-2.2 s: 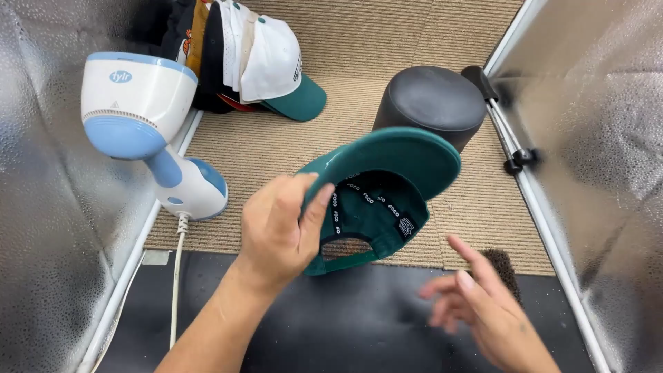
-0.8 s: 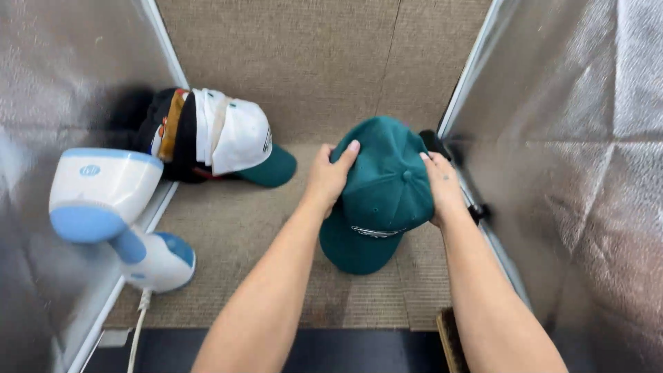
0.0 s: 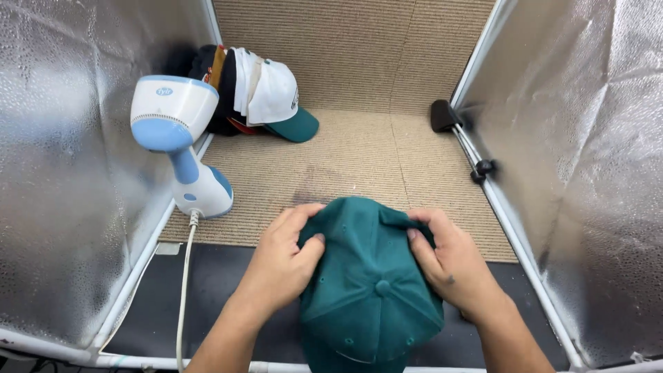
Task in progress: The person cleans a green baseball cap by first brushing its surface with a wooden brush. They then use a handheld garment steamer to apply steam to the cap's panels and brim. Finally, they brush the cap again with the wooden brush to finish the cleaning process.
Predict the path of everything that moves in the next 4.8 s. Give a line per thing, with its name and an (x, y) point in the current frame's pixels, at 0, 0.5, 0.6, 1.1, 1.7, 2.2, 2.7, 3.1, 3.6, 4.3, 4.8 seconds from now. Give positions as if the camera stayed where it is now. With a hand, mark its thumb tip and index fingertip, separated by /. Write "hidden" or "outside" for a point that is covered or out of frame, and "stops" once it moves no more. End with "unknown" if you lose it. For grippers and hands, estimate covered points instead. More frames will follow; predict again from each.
green baseball cap: (368, 285) (348, 271) (350, 269) (350, 286) (350, 291) (350, 286) (346, 286) (349, 288) (347, 296) (348, 300) (350, 291)
left hand: (318, 237)/(327, 209) (310, 210)/(307, 194) (309, 215)/(314, 201) (315, 202)/(311, 221) (334, 202)/(328, 212) (340, 193)/(329, 207) (256, 228)/(253, 223) (285, 345)/(264, 307) (287, 346)/(289, 332) (299, 355)/(299, 342) (294, 241)/(301, 236)
right hand: (412, 234)/(405, 216) (390, 221)/(396, 208) (393, 216)/(395, 203) (378, 218)/(373, 221) (364, 209)/(354, 209) (367, 199)/(353, 200) (362, 203)/(352, 205) (361, 202)/(350, 202) (362, 212)/(355, 209) (403, 319)/(413, 279) (396, 229)/(377, 225)

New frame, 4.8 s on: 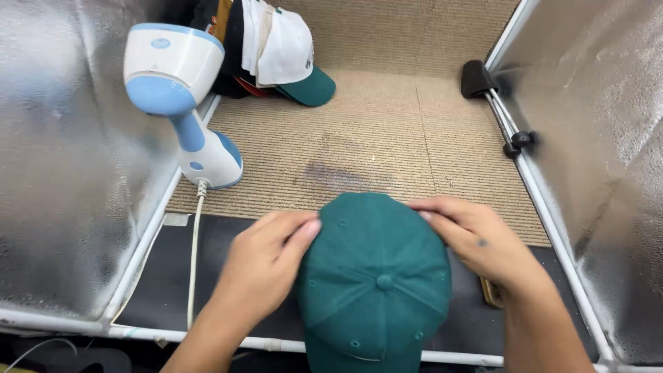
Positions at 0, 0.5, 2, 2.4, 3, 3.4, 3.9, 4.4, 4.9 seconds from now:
green baseball cap: (373, 282) (376, 246) (368, 271) (367, 271) (365, 278) stops
wooden brush: (491, 290) (491, 290) (491, 290) (491, 290) (447, 224) (388, 163) (403, 174) (401, 180) (399, 187)
left hand: (312, 228)/(320, 220) (319, 196)/(325, 192) (330, 314)/(304, 273) (325, 308)/(300, 270) (329, 310)/(298, 269) (326, 309)/(295, 268) (326, 312)/(296, 270) stops
right hand: (427, 215)/(403, 208) (407, 194)/(384, 183) (403, 183)/(383, 200) (458, 217)/(490, 198) (493, 273)/(515, 266) (414, 194)/(390, 156) (408, 175)/(428, 201) (421, 193)/(416, 221) (420, 199)/(408, 174)

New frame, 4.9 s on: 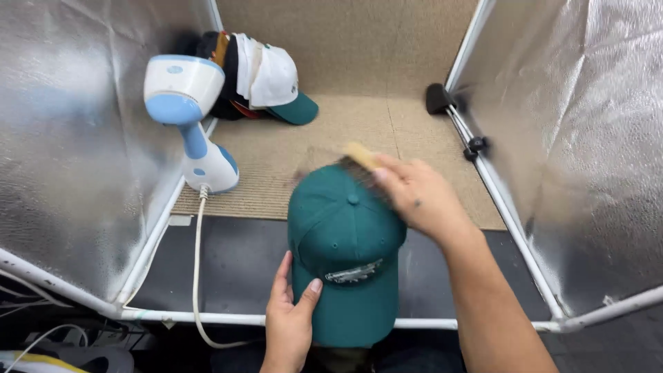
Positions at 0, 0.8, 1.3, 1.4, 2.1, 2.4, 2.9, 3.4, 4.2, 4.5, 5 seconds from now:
green baseball cap: (348, 253) (349, 253) (345, 254) (346, 253) (344, 252) (348, 251) (343, 264) (342, 255) (347, 252) (346, 246) (341, 230)
wooden brush: (369, 172) (405, 192) (407, 209) (416, 222) (354, 215) (409, 206) (348, 187) (324, 157) (333, 142) (290, 158) (295, 133)
left hand: (315, 280)/(289, 253) (315, 282)/(288, 254) (314, 279)/(289, 253) (315, 281)/(289, 252) (315, 279)/(290, 251) (315, 276)/(290, 250) (312, 249)/(288, 206) (329, 186)/(323, 151) (337, 149)/(337, 139) (285, 172)/(276, 151) (297, 153)/(294, 131)
right hand: (381, 171)/(374, 159) (381, 187)/(400, 190) (421, 215)/(421, 184) (429, 220)/(423, 200) (381, 231)/(379, 207) (396, 190)/(404, 204) (343, 217)/(376, 191) (348, 247)/(359, 219) (335, 274)/(371, 219) (334, 271)/(377, 216) (330, 249)/(365, 198)

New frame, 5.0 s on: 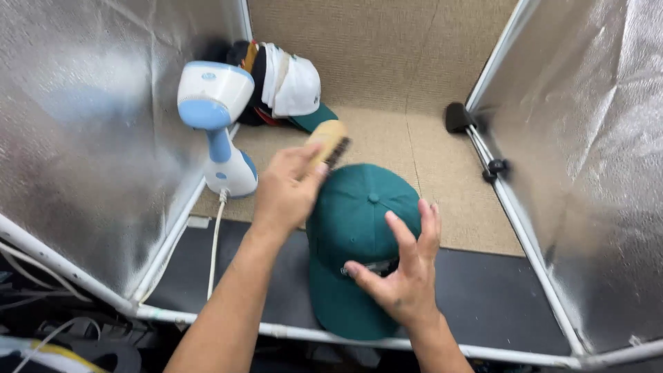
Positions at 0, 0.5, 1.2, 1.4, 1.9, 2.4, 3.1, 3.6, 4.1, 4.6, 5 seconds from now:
wooden brush: (324, 149) (344, 151) (350, 148) (365, 161) (348, 177) (328, 197) (299, 225) (309, 178) (410, 181) (351, 142) (300, 200)
left hand: (322, 167)/(319, 145) (359, 146)/(343, 146) (344, 155)/(351, 142) (359, 168)/(367, 156) (355, 200)/(357, 177) (328, 222)/(319, 190) (303, 236)/(296, 223) (315, 204)/(308, 177) (399, 190)/(406, 177) (344, 147)/(349, 133) (315, 188)/(313, 194)
right hand: (349, 266)/(388, 218) (340, 250)/(366, 214) (345, 253)/(364, 216) (344, 253)/(365, 213) (351, 251)/(380, 206) stops

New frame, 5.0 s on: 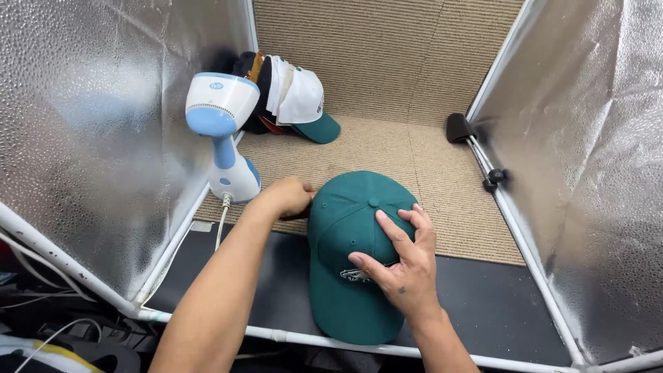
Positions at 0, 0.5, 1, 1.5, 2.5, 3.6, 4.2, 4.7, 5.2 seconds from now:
green baseball cap: (359, 255) (361, 258) (363, 270) (366, 259) (367, 253) (365, 255) (364, 260) (371, 252) (370, 254)
wooden brush: (302, 207) (360, 168) (385, 198) (317, 212) (325, 253) (339, 223) (325, 220) (412, 172) (428, 235)
left hand: (317, 196)/(316, 202) (359, 168)/(350, 170) (382, 221)/(393, 198) (315, 229)/(301, 204) (333, 286)/(316, 265) (380, 265)/(360, 241) (381, 267)/(362, 243) (383, 270)/(368, 249) (382, 269)/(367, 248)
right hand: (355, 259)/(380, 218) (357, 262)/(382, 223) (358, 260)/(387, 225) (355, 263)/(393, 225) (328, 279)/(315, 251) (347, 249)/(334, 216) (334, 240)/(324, 213) (424, 172)/(413, 170) (433, 231)/(422, 219)

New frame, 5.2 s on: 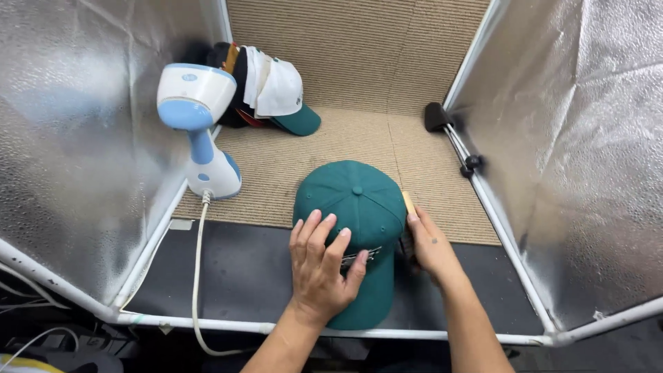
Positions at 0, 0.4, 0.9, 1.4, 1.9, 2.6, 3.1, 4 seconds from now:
wooden brush: (408, 220) (417, 232) (404, 235) (398, 170) (392, 175) (418, 214) (426, 217) (414, 203)
left hand: (365, 254)/(349, 234) (364, 256)/(349, 236) (364, 254)/(348, 234) (366, 254)/(351, 234) (366, 255)/(352, 234) (329, 173)/(334, 171) (345, 169)/(343, 162) (348, 167)/(346, 159)
right hand: (412, 216)/(402, 205) (425, 233)/(434, 211) (410, 232)/(403, 218) (404, 175)/(398, 165) (386, 167)/(374, 179) (422, 219)/(428, 201) (430, 226)/(446, 207) (415, 204)/(423, 196)

